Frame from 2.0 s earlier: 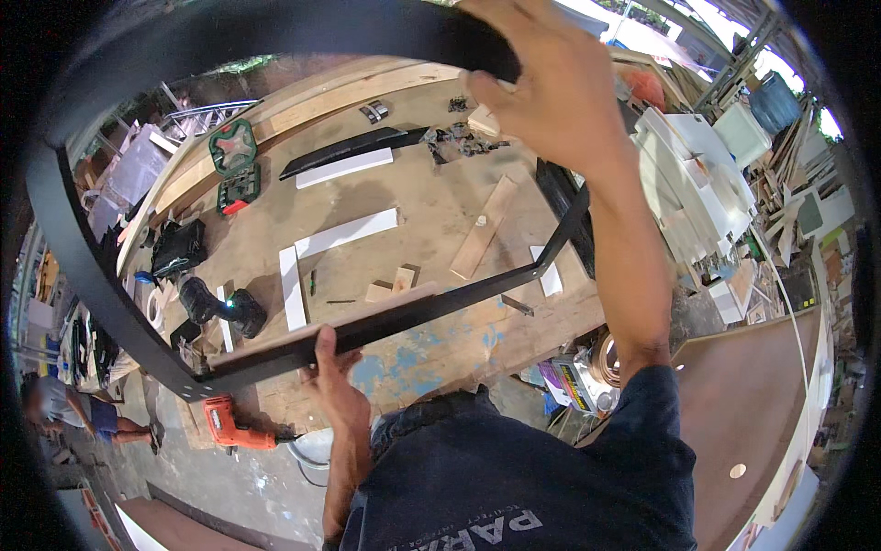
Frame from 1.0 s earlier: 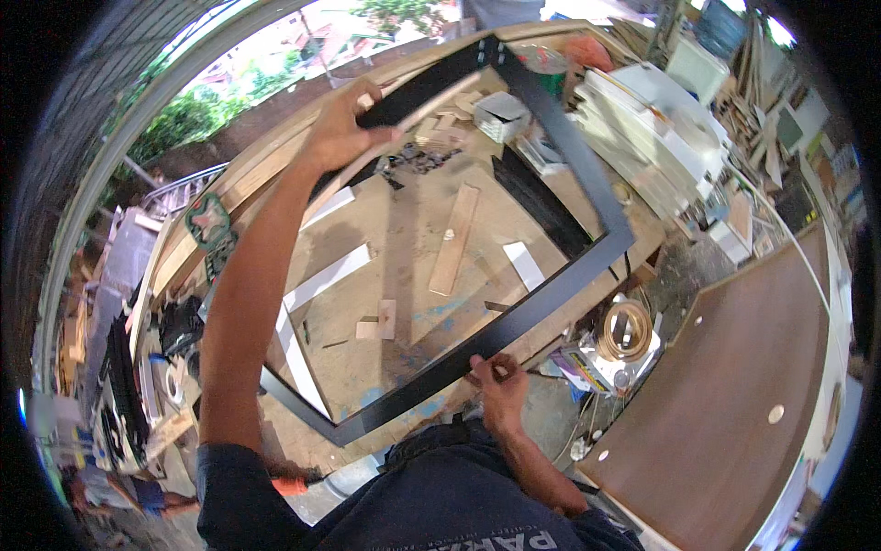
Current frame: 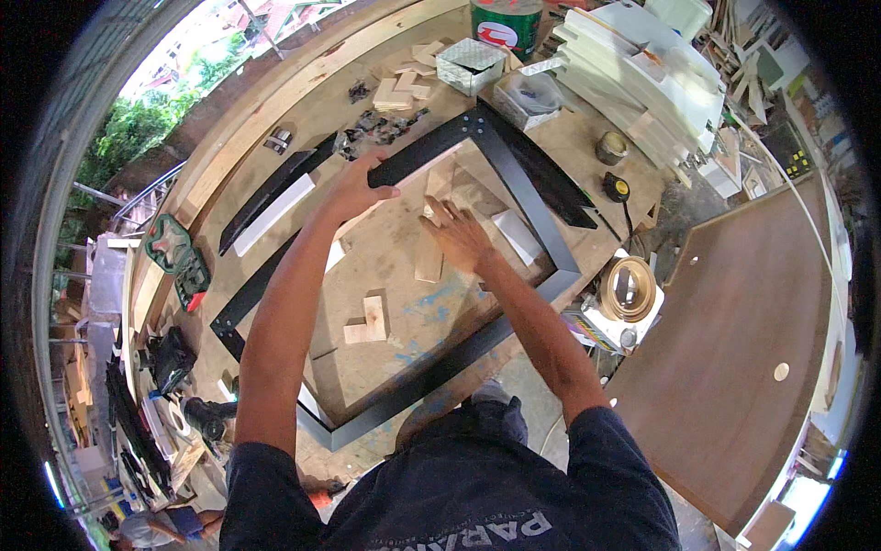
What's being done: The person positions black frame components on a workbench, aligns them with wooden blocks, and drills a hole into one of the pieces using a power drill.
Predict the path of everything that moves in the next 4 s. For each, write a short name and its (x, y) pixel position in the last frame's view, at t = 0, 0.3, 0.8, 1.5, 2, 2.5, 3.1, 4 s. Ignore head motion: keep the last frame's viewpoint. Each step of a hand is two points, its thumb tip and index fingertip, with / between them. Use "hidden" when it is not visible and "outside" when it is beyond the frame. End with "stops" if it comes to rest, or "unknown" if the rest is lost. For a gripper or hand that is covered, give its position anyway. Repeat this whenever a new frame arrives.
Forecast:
black rectangular frame: (392, 171) (395, 170) (392, 168) (391, 187) (396, 185) (390, 188) (376, 200) (377, 201)
light wooden plank: (432, 237) (421, 249) (426, 349) (419, 365) (409, 377) (405, 377) (401, 384) (419, 361)
left hand: (396, 193)/(384, 156) (398, 192)/(387, 152) (400, 193)/(388, 155) (383, 218)/(381, 175) (383, 218)/(383, 174) (376, 220)/(379, 175) (363, 233)/(369, 191) (361, 225)/(362, 192)
right hand: (448, 234)/(432, 214) (436, 237)/(420, 230) (405, 367)/(408, 356) (474, 382)/(469, 342) (450, 388)/(426, 363) (454, 393)/(424, 361) (444, 388)/(423, 365) (460, 365)/(442, 346)

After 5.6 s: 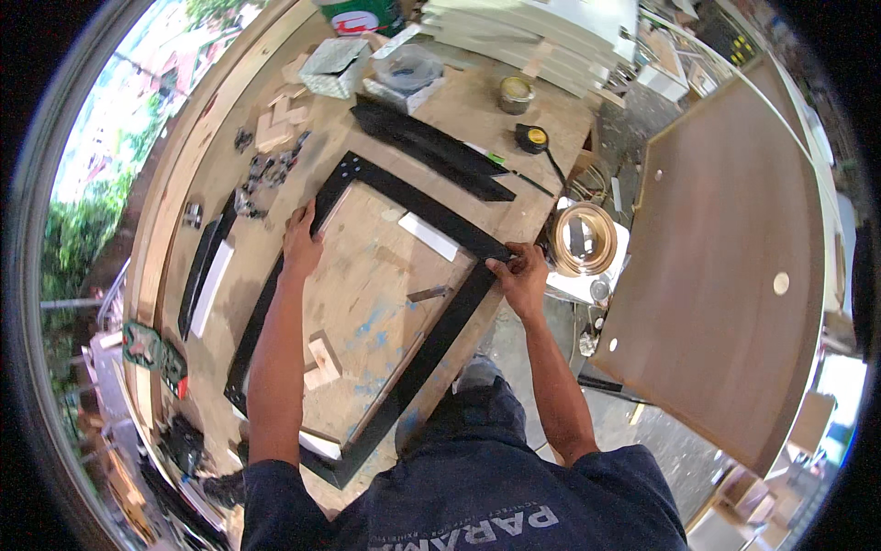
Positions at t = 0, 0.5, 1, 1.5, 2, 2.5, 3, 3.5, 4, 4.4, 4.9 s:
black rectangular frame: (319, 207) (271, 282) (275, 290) (283, 290) (295, 266) (294, 268) (291, 267) (287, 267) (288, 264) (282, 270) (280, 267)
long white strip: (314, 444) (314, 444) (314, 444) (314, 444) (314, 444) (314, 444) (314, 444) (314, 444) (314, 444) (286, 426) (280, 403)
left hand: (319, 228)/(309, 193) (257, 426)/(254, 424) (260, 384)/(230, 384) (258, 379)/(236, 358) (255, 377)/(235, 357) (255, 373)/(237, 355) (249, 371)/(234, 355) (246, 366)/(228, 356) (240, 365)/(223, 362) (261, 384)/(243, 392) (263, 384)/(250, 387)
right hand: (493, 261)/(511, 247) (407, 273)/(404, 259) (304, 298)/(291, 300) (299, 295)/(289, 289) (297, 331)/(278, 326) (292, 347)/(273, 333) (282, 343)/(273, 332) (293, 339)/(292, 328) (286, 341)/(283, 325) (334, 439)/(318, 409) (344, 400)/(326, 375)

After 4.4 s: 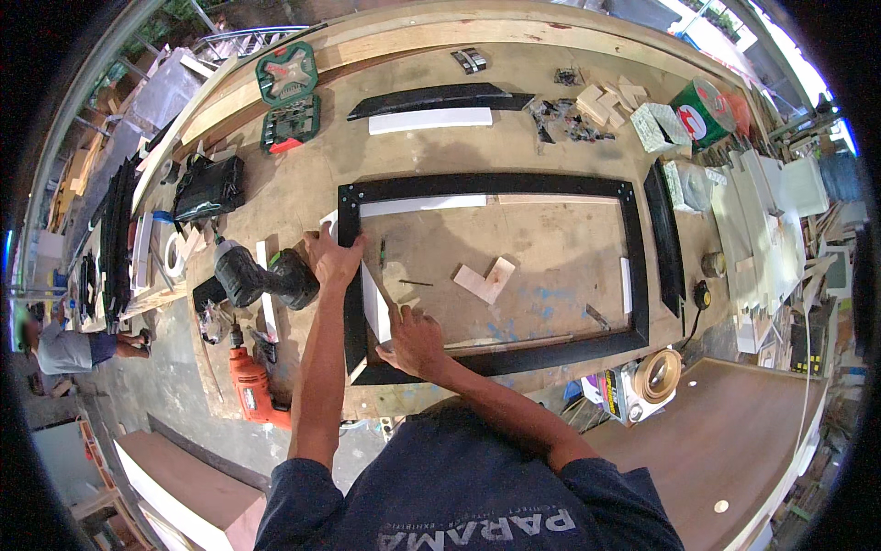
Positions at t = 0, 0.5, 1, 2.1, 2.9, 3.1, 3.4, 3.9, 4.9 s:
long white strip: (373, 298) (402, 276) (418, 276) (441, 368) (412, 332) (406, 319) (403, 293) (397, 262) (368, 301)
left hand: (361, 237)/(327, 224) (359, 239)/(338, 227) (360, 235)/(333, 220) (451, 374)/(444, 338) (418, 324)/(397, 326) (408, 308)/(387, 313) (400, 290)/(378, 291) (414, 259)/(390, 253) (348, 255)/(354, 262)
right hand: (382, 347)/(397, 310) (438, 325)/(446, 292) (454, 334)/(461, 292) (507, 383)/(506, 357) (447, 319)/(467, 311) (435, 303)/(460, 296) (424, 283)/(454, 275) (434, 253)/(466, 254) (495, 268)/(499, 256)

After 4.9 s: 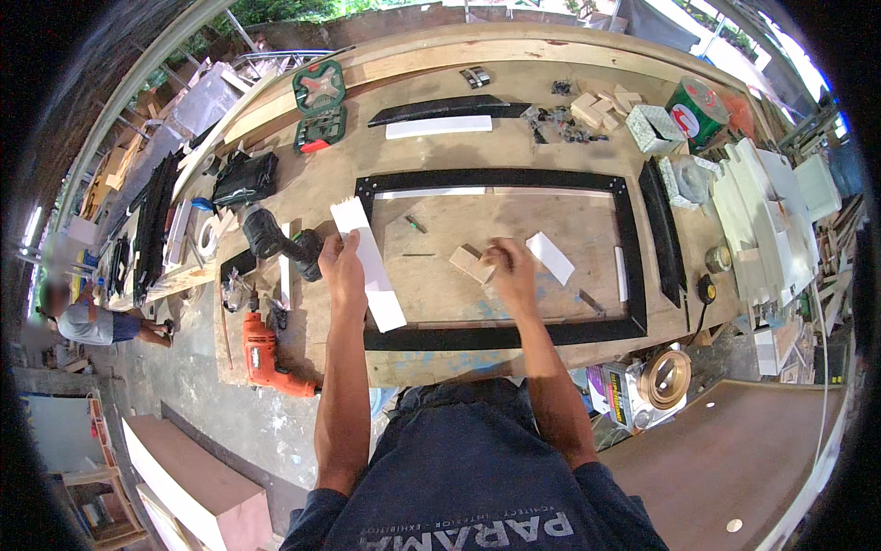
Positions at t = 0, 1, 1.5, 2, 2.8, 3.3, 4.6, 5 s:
long white strip: (368, 264) (389, 266) (382, 267) (376, 274) (375, 285) stops
left hand: (356, 228)/(362, 236) (373, 359)/(362, 322) (370, 352)/(362, 330) (368, 348)/(364, 333) (380, 349)/(365, 315) (376, 356)/(372, 334) (359, 314)/(332, 309) (360, 324)/(335, 325)
right hand: (490, 251)/(495, 242) (391, 278)/(403, 263) (384, 293)/(401, 270) (386, 298)/(390, 284) (389, 278)/(394, 260) (388, 200)/(391, 174) (611, 277)/(633, 249) (614, 277)/(631, 246)

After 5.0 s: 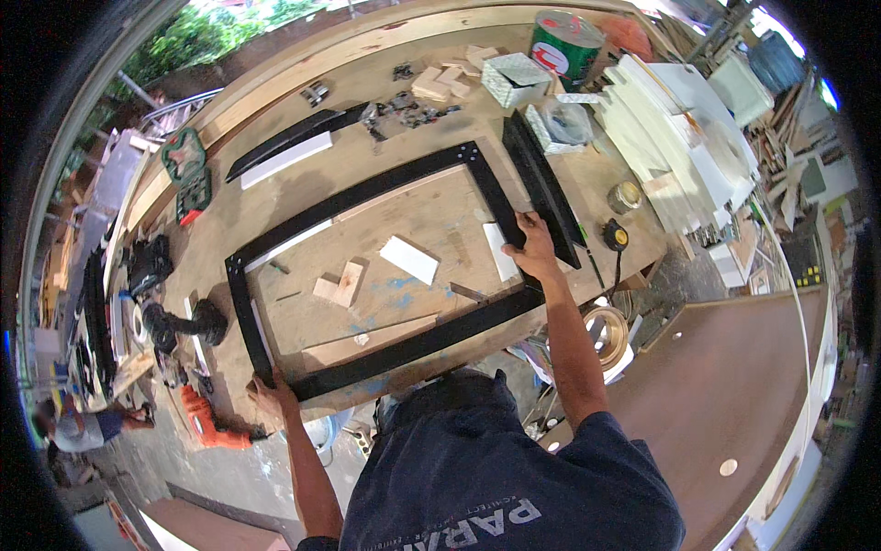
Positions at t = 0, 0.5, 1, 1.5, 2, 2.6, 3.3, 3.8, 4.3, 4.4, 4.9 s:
black rectangular frame: (337, 202) (335, 203) (336, 203) (335, 204) (336, 201) (341, 200) (346, 199) (348, 198) (356, 194) (356, 194) (364, 192)
short white block: (500, 251) (500, 251) (500, 251) (500, 251) (503, 263) (495, 257) (504, 273) (507, 273) (525, 278) stops
left hand: (274, 368)/(256, 375) (277, 409)/(258, 389) (275, 415)/(270, 396) (272, 403)/(265, 388) (496, 289)/(494, 236) (485, 287)/(482, 231) (494, 290)/(495, 265) (494, 288)/(483, 278) (520, 314)/(526, 267) (519, 319)/(526, 269) (515, 278)/(526, 256)
right hand: (502, 250)/(514, 212) (544, 307)/(527, 267) (543, 306)/(531, 283) (548, 308)/(540, 285) (538, 310)/(529, 276) (535, 310)/(528, 277) (533, 310)/(528, 276) (530, 309)/(528, 276) (537, 308)/(543, 281) (537, 309)/(547, 286) (527, 308)/(547, 291)

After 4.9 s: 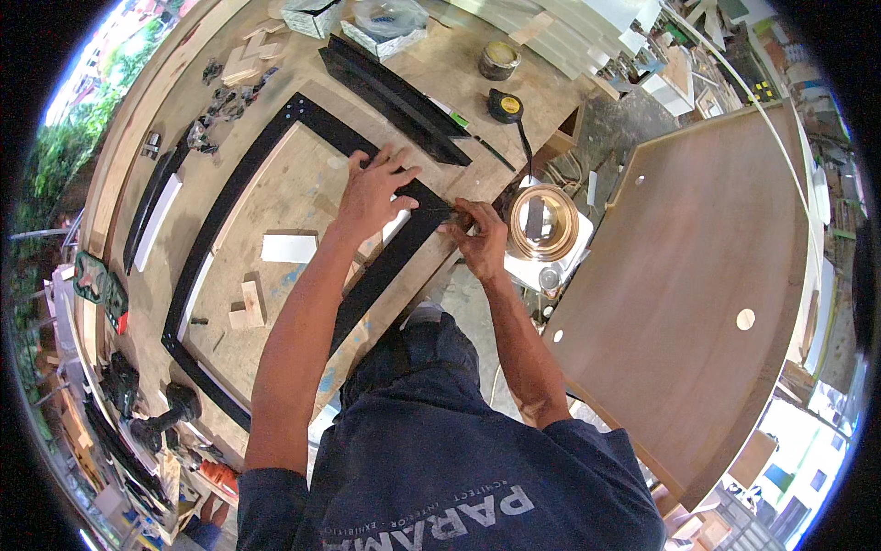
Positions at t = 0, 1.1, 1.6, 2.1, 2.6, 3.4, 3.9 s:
left hand: (413, 205)/(415, 175) (404, 209)/(410, 172) (402, 204)/(410, 169) (399, 201)/(402, 173) (401, 205)/(412, 176) (369, 242)/(385, 216) (377, 227)/(381, 211)
right hand: (443, 229)/(457, 201) (407, 234)/(455, 200) (395, 242)/(450, 208) (392, 223)/(460, 197) (404, 215)/(457, 202) (428, 205)/(446, 206) (427, 206)/(446, 206)

